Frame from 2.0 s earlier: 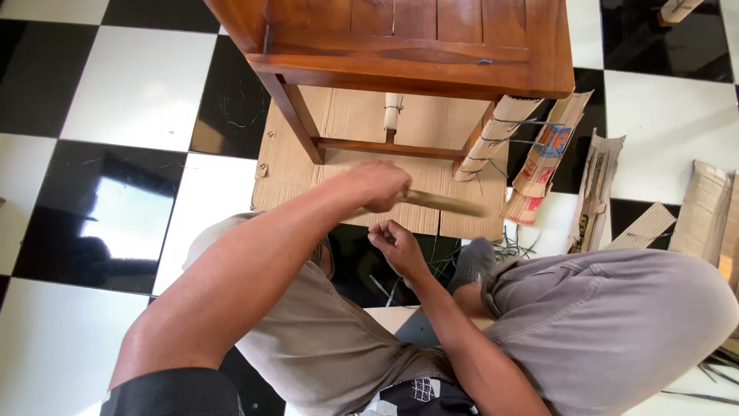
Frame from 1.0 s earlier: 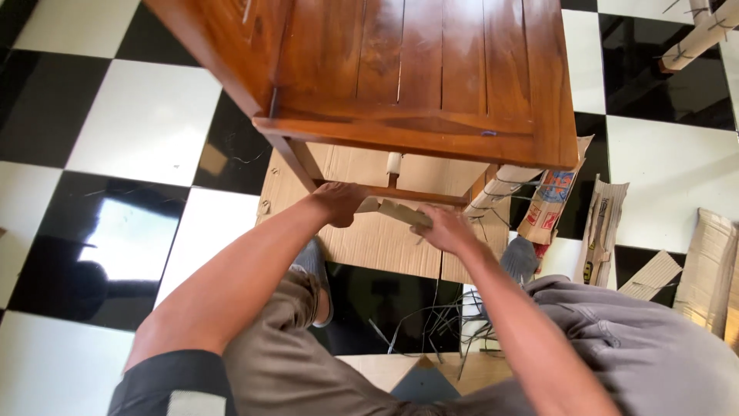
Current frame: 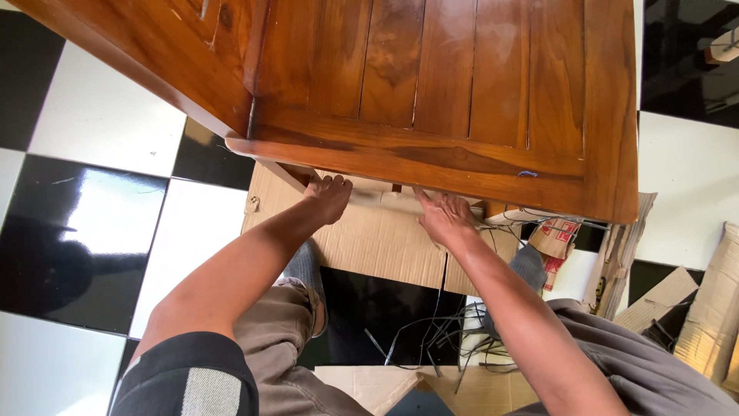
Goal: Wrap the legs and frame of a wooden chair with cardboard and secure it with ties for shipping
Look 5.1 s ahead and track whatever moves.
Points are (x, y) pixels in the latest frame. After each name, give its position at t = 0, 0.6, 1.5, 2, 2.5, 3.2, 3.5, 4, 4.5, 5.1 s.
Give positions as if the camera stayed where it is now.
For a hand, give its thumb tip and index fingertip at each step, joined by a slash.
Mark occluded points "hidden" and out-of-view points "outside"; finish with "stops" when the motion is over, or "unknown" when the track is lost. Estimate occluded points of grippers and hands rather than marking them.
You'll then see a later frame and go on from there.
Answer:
thin black tie: hidden hidden hidden hidden (430, 229) (443, 220) (422, 255) (425, 254) (443, 256) (436, 233)
left hand: (333, 204)/(342, 188) (345, 206)/(362, 185) (402, 227)/(430, 201) (418, 216)/(422, 195) (433, 215)/(430, 199) (435, 216)/(437, 213) (438, 209)/(435, 211) (451, 216)/(442, 205) (449, 212)/(434, 201) (448, 214)/(441, 197)
right hand: (422, 216)/(418, 193) (431, 213)/(424, 195) (445, 216)/(440, 201) (429, 223)/(430, 213) (453, 202)/(449, 208) (452, 213)/(442, 224) (436, 251)/(440, 253) (435, 264)/(441, 260) (435, 263)/(436, 278) (441, 236)/(436, 236)

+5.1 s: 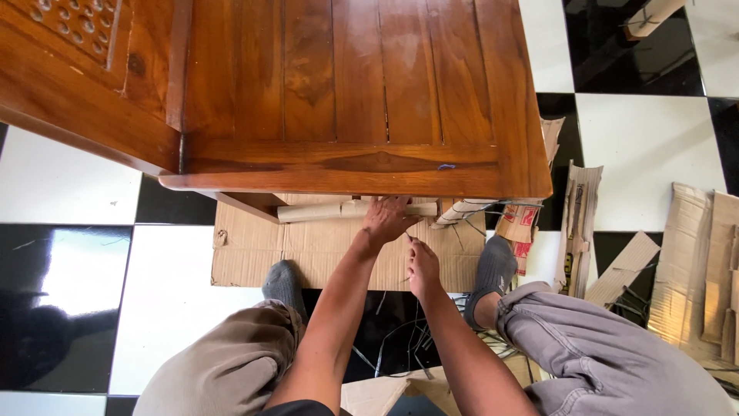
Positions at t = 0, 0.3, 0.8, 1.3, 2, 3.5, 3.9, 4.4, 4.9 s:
thin black tie: (410, 239) (417, 231) (414, 227) (413, 224) (412, 208) hidden (420, 219) (422, 221) (419, 214)
left hand: (418, 220)/(409, 204) (419, 219)/(412, 203) (412, 204)/(409, 207) (418, 204)/(407, 204) (413, 208)/(410, 209) (414, 213)/(414, 212) (412, 215)/(414, 212) (417, 215)/(413, 210) (417, 211)/(408, 208)
right hand: (415, 241)/(410, 241) (423, 221)/(420, 221) (419, 214)/(418, 225) (424, 223)/(417, 228) (420, 196)/(416, 205) (430, 189)/(413, 204) (418, 225)/(410, 228) (420, 224)/(424, 224) (418, 220)/(418, 218)

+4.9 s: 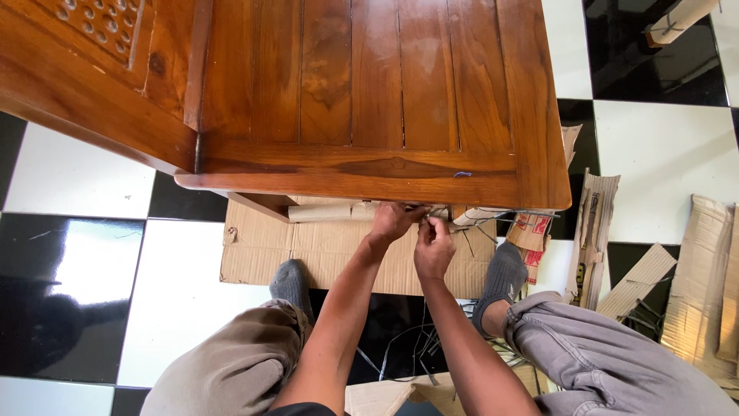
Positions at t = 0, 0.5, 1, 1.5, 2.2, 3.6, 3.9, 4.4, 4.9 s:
thin black tie: (428, 216) (430, 215) (426, 214) (427, 227) (418, 227) (416, 223) (426, 217) stops
right hand: (428, 222)/(427, 220) (429, 222)/(431, 214) (426, 225)/(425, 211) (432, 229)/(434, 227) (412, 229)/(424, 222) (420, 222)/(421, 221) (428, 221)/(427, 222) (429, 229)/(425, 226) (427, 232)/(426, 229)

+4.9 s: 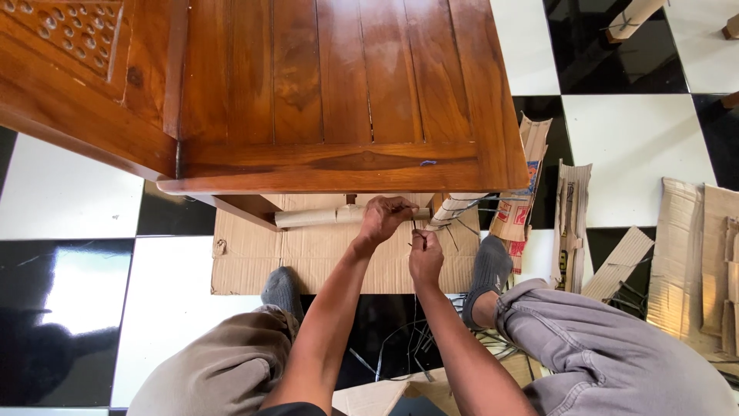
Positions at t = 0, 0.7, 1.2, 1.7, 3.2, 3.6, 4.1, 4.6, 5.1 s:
left hand: (416, 213)/(413, 211) (414, 223)/(415, 220) (417, 226)/(415, 224) (411, 224)/(412, 218) (410, 204)/(406, 209) (403, 200)/(401, 210) (411, 213)/(408, 206) stops

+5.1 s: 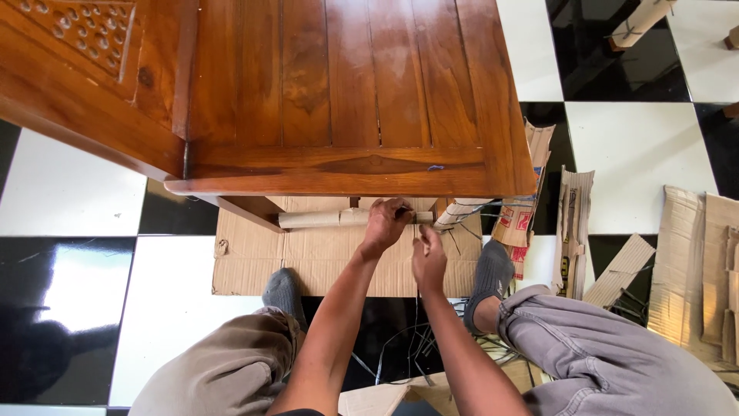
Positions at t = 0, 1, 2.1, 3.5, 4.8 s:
right hand: (418, 240)/(419, 228) (418, 231)/(416, 224) (422, 228)/(426, 229) (422, 224)/(422, 220) (416, 228)/(414, 223)

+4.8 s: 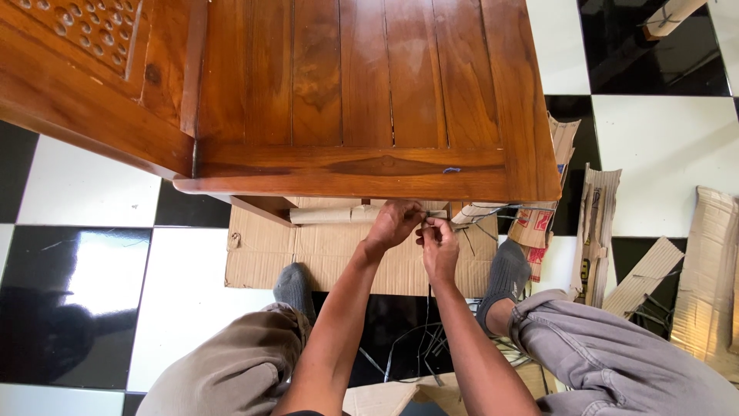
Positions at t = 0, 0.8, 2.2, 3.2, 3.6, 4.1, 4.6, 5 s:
thin black tie: hidden hidden hidden hidden hidden hidden (405, 322) (411, 289)
left hand: (422, 218)/(424, 215) (422, 217)/(428, 214) (424, 207)/(422, 203) (413, 213)/(418, 204) (413, 253)/(414, 247) (394, 284)/(394, 280) (394, 287)/(396, 285) (401, 293)/(403, 288)
right hand: (425, 227)/(423, 222) (423, 225)/(423, 224) (428, 244)/(426, 247) (430, 265)/(430, 265) (459, 271)/(459, 267) (428, 321)/(420, 315) (422, 317)/(420, 307) (418, 296)/(417, 296)

